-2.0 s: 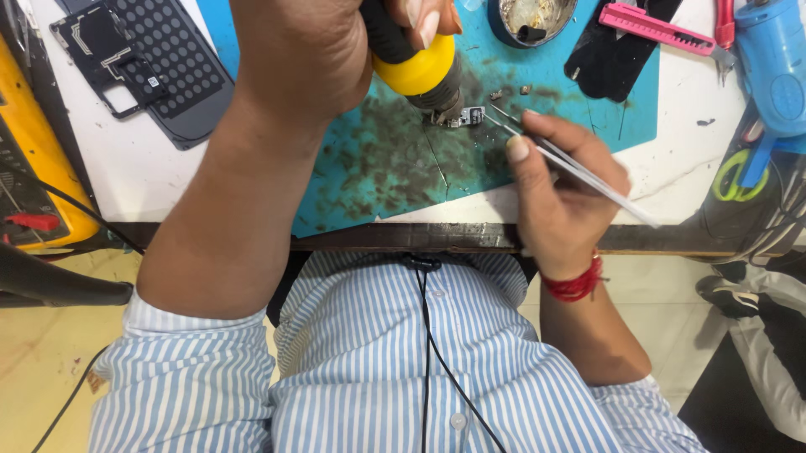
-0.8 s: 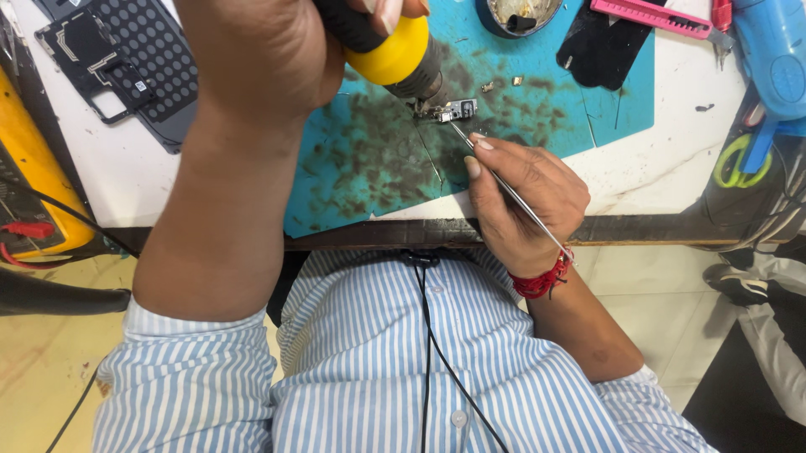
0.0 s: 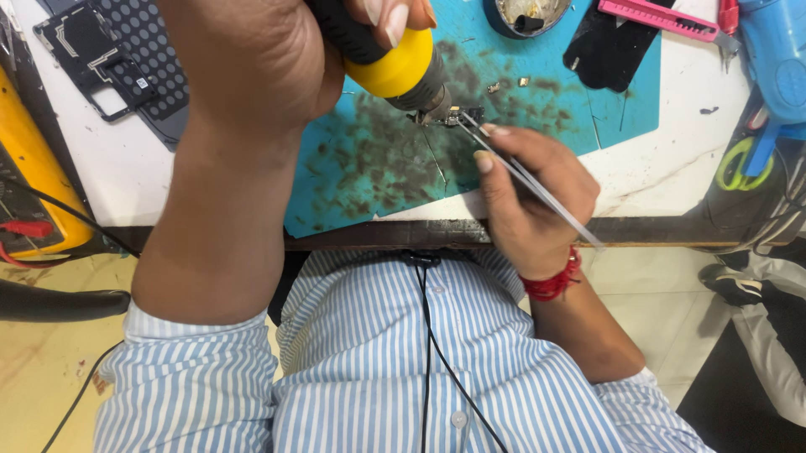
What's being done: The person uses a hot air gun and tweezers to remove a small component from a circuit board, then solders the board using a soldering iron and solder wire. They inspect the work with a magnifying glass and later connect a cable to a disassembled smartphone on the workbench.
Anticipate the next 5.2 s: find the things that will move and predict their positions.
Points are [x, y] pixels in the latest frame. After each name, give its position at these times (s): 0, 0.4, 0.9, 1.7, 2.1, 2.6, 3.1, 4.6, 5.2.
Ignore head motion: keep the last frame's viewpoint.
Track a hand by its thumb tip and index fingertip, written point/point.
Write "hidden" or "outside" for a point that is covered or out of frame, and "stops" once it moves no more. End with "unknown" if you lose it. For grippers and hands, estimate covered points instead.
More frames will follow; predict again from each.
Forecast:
yellow and black hot air gun: [380, 50] [373, 90] [373, 91] [380, 74] [392, 67] [399, 68] [399, 68] [330, 115] [332, 116]
metal tweezers: [530, 181] [563, 152] [555, 160] [557, 167] [558, 167] [558, 167] [558, 165] [528, 197] [529, 188]
left hand: outside/[364, 7] outside/[365, 33] outside/[369, 32] outside/[362, 33] outside/[384, 32] outside/[402, 31] outside/[400, 31] [212, 9]/[248, 63] outside/[212, 58]
right hand: [485, 153]/[498, 133] [502, 150]/[515, 126] [491, 154]/[502, 132] [495, 158]/[507, 139] [496, 161]/[511, 140] [495, 160]/[508, 141] [495, 159]/[509, 139] [486, 169]/[501, 169] [491, 164]/[509, 162]

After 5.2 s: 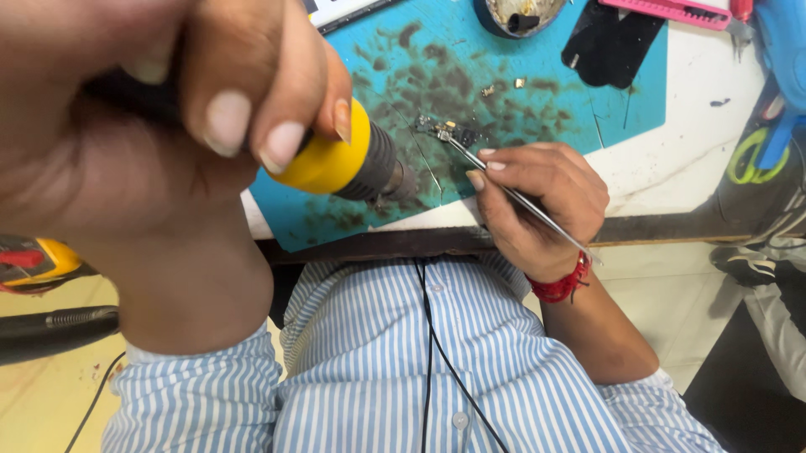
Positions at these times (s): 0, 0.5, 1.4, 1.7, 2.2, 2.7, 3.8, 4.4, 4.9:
yellow and black hot air gun: [296, 145] outside hidden hidden hidden hidden hidden hidden hidden
metal tweezers: [519, 198] [588, 181] [552, 161] [516, 146] [508, 169] [519, 161] [491, 162] [483, 170] [485, 171]
small circuit board: [447, 130] [447, 130] [447, 130] [440, 133] [419, 111] stops
white folding magnifier: hidden hidden hidden hidden hidden hidden [399, 133] [406, 150] [409, 151]
left hand: [106, 15]/[152, 93] outside outside [295, 203]/[277, 194] [341, 146]/[319, 124] outside [402, 166]/[382, 102] [412, 177]/[391, 117] [416, 179]/[395, 119]
right hand: [480, 172]/[497, 171] [541, 149]/[568, 141] [514, 136]/[522, 109] [471, 142]/[498, 104] [465, 170]/[480, 145] [481, 150]/[497, 129] [459, 169]/[467, 135] [453, 183]/[458, 146] [458, 181]/[462, 148]

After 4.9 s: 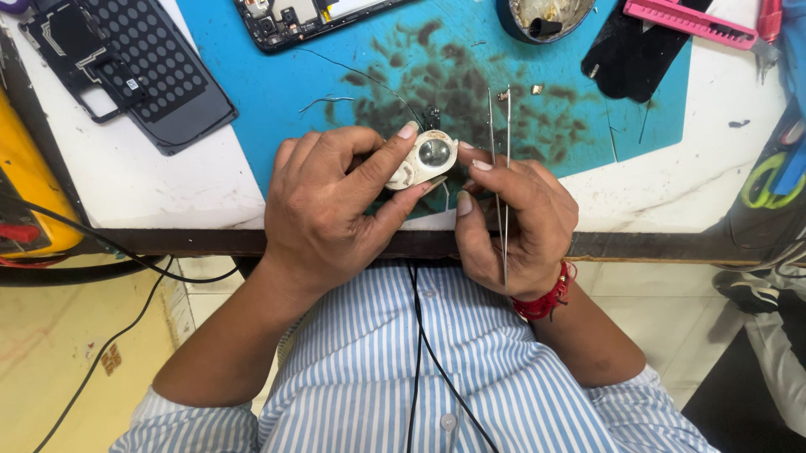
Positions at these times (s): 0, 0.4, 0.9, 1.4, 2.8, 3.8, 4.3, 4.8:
metal tweezers: [501, 186] [500, 186] [498, 189] [500, 190] [644, 14] [500, 203] [494, 205] [494, 205]
white folding magnifier: [422, 160] [421, 161] [421, 162] [421, 162] [292, 67] stops
left hand: [428, 189]/[410, 128] [426, 191]/[411, 129] [426, 192]/[411, 131] [425, 192]/[409, 130] [409, 157]/[396, 133] [426, 166]/[414, 112] stops
right hand: [471, 193]/[479, 163] [470, 195]/[477, 166] [467, 199]/[477, 170] [469, 198]/[476, 169] [595, 1]/outside [481, 185]/[488, 165] [471, 186]/[476, 168] [474, 189]/[473, 173]

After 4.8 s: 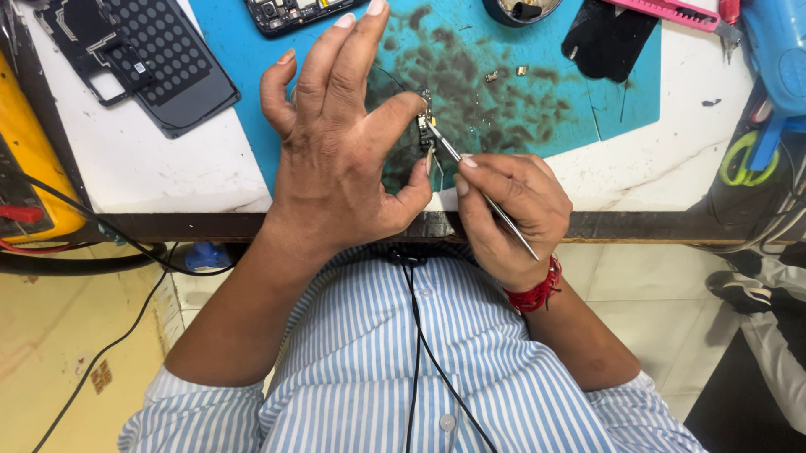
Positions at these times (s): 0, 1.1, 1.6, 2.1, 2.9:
metal tweezers: [485, 194] [485, 190] [494, 195] [519, 158] [513, 153]
right hand: [466, 181]/[466, 164] [469, 181]/[465, 164] [475, 179]/[473, 161] [494, 155]/[503, 132] [483, 149]/[488, 131]

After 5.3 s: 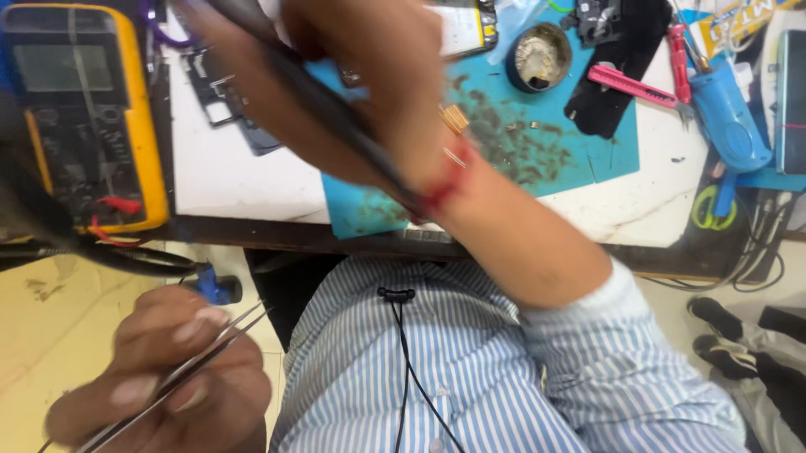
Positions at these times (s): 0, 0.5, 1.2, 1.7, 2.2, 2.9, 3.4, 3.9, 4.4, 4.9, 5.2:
metal tweezers: [176, 377] [389, 157] [391, 171] [392, 169] stops
gray soldering iron: [315, 101] [536, 232] [516, 242] stops
left hand: [210, 347]/[157, 353] [436, 163]/[426, 149] [434, 167]/[425, 155] [435, 165]/[426, 154] stops
right hand: [335, 94]/[370, 83] [520, 213]/[535, 197] [489, 216]/[507, 214] [488, 215]/[504, 212] stops

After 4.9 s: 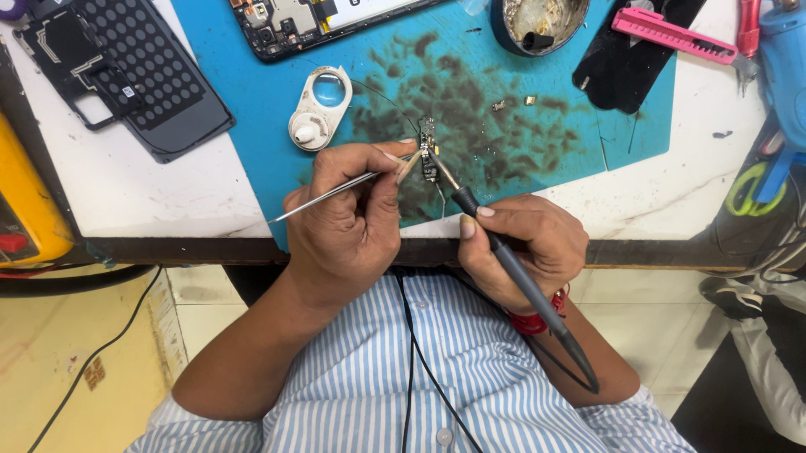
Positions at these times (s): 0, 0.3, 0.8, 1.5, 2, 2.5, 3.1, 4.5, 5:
metal tweezers: [344, 187] [344, 188] [346, 188] [346, 187] [347, 188] [346, 189] [347, 187] [323, 165] [337, 152]
small circuit board: [428, 151] [428, 151] [428, 150] [429, 150] [429, 150] [429, 151] [429, 151] [426, 126] [432, 118]
gray soldering iron: [501, 252] [502, 252] [502, 252] [503, 253] [504, 255] [505, 254] [525, 246] [496, 166] [528, 219]
left hand: [397, 164]/[379, 157] [397, 164]/[381, 157] [398, 165]/[382, 158] [398, 163]/[382, 156] [398, 165]/[382, 158] [398, 165]/[382, 158] [396, 165]/[380, 157] [388, 154]/[367, 139] [394, 141]/[379, 125]
right hand: [470, 214]/[487, 216] [472, 215]/[489, 214] [471, 214]/[490, 215] [471, 215]/[490, 216] [472, 217]/[491, 218] [472, 216]/[491, 216] [485, 211]/[500, 197] [459, 144]/[480, 121] [498, 190]/[526, 143]

